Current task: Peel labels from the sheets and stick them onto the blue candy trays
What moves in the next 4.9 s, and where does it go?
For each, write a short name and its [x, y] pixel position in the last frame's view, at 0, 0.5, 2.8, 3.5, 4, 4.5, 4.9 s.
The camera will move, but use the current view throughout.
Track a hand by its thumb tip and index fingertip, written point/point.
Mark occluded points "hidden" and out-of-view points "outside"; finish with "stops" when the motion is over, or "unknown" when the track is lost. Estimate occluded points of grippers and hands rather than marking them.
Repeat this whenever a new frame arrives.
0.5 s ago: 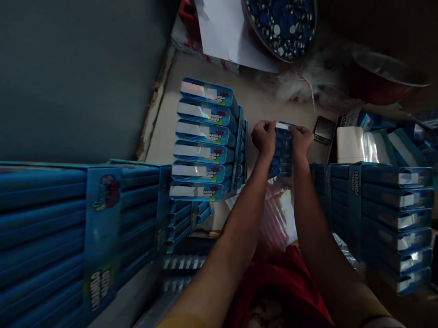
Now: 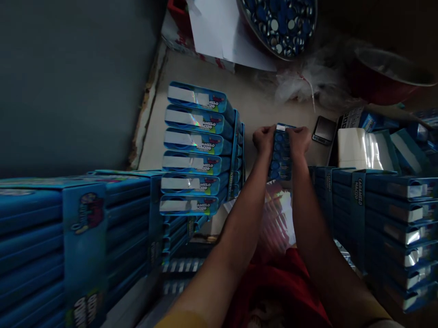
holographic label sheet: [276, 219] [276, 219] [265, 221] [264, 223] [261, 223] [269, 225] [273, 221]
holographic label strip: hidden [291, 146] [281, 137] stops
holographic label strip: hidden hidden hidden hidden hidden [274, 202] [280, 169]
left hand: [273, 125]/[272, 129] [280, 137]/[284, 146] unknown
right hand: [289, 129]/[293, 131] [303, 120]/[304, 134] [271, 200]/[273, 190] [268, 197]/[262, 186] [273, 213]/[269, 208] [283, 201]/[283, 201] [287, 166]/[286, 170]

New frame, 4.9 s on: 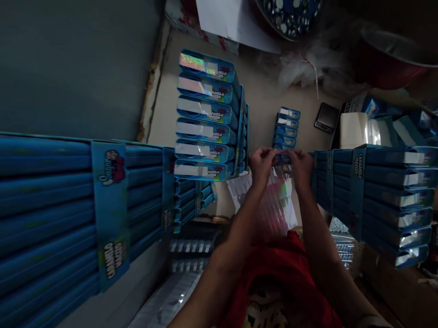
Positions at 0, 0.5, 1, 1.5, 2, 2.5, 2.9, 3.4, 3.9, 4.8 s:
holographic label sheet: [275, 204] [275, 204] [275, 204] [275, 204] [275, 204] [275, 204] [269, 201] [269, 206] stops
holographic label strip: [282, 152] [281, 129] stops
holographic label strip: hidden hidden hidden [288, 148] [280, 139] stops
left hand: [276, 148]/[273, 151] [273, 127]/[272, 129] [273, 129]/[269, 129] [282, 146]/[281, 151] [272, 136]/[270, 141] [272, 138]/[269, 138] [269, 171]/[270, 169] [271, 171]/[273, 174] stops
right hand: [289, 149]/[288, 153] [290, 128]/[289, 132] [293, 130]/[304, 130] [293, 129]/[300, 130] [290, 139]/[301, 135] [290, 137]/[302, 135] [281, 182]/[282, 179] [281, 187]/[279, 177] [277, 187]/[275, 179] [281, 189]/[281, 189]

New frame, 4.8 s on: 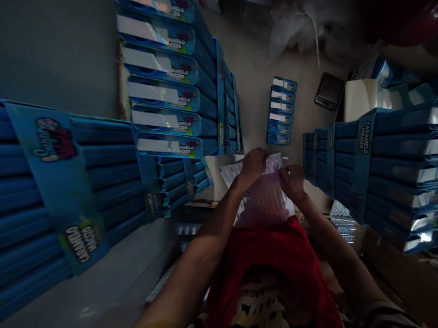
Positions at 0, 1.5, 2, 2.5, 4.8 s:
blue candy tray pack: [281, 110] [281, 110] [281, 110] [281, 110] [147, 35]
left hand: [266, 155]/[269, 158] [264, 124]/[263, 128] [266, 129]/[261, 126] [275, 145]/[272, 150] unknown
right hand: [280, 173]/[280, 174] [283, 126]/[284, 130] [285, 121]/[296, 125] [281, 138]/[293, 137] [176, 100]/[208, 56]

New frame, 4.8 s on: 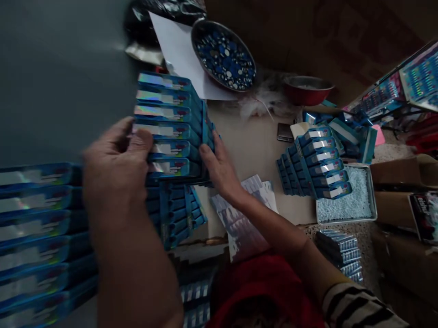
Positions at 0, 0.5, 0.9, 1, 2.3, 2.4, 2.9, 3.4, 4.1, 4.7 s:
blue candy tray pack: [171, 128] [171, 162] stops
blue candy tray pack: [323, 164] [323, 164] [322, 160] [310, 173] [257, 146] stops
holographic label sheet: [246, 219] [259, 215] [272, 218] [272, 218] [249, 213] [248, 213] [246, 215] [250, 222] [252, 225] [252, 225]
right hand: [198, 149]/[206, 130] [312, 207]/[309, 206] [347, 170]/[330, 150] [325, 193]/[321, 159] [259, 190]/[263, 183] [259, 191]/[264, 183] [263, 192]/[261, 189] [264, 203]/[262, 195] [254, 201]/[254, 192] [252, 204]/[253, 207]

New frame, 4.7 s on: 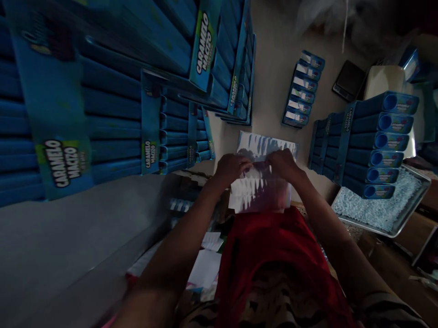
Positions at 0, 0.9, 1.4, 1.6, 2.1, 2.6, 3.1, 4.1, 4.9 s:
holographic label sheet: [260, 185] [266, 182] [273, 179] [272, 180] [261, 183] [264, 179] stops
holographic label strip: hidden hidden hidden hidden [274, 179] [379, 176] [383, 105] [398, 104] [398, 104]
holographic label strip: hidden hidden hidden hidden hidden hidden hidden outside [417, 126]
left hand: [255, 166]/[252, 166] [239, 160]/[237, 160] [238, 159]/[238, 160] [239, 159]/[238, 159] [249, 160]/[255, 161] [374, 175]/[350, 173] [379, 95]/[364, 108] [421, 137]/[386, 133] [380, 124]/[357, 129]

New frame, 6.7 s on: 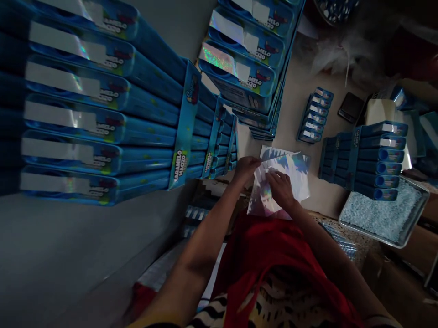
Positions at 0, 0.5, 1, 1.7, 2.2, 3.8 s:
holographic label sheet: [281, 182] [279, 186] [279, 186] [273, 188] [296, 192] [280, 183]
holographic label strip: hidden [293, 184] [286, 180] [278, 164] [315, 182] [373, 154]
left hand: [260, 164]/[260, 165] [275, 163]/[276, 167] [256, 175]/[256, 174] [260, 166]/[262, 162] [323, 181]/[312, 183] [276, 158]/[272, 152]
right hand: [272, 183]/[267, 174] [306, 191]/[305, 190] [291, 181]/[292, 182] [284, 155]/[279, 157] [340, 187]/[340, 172] unknown

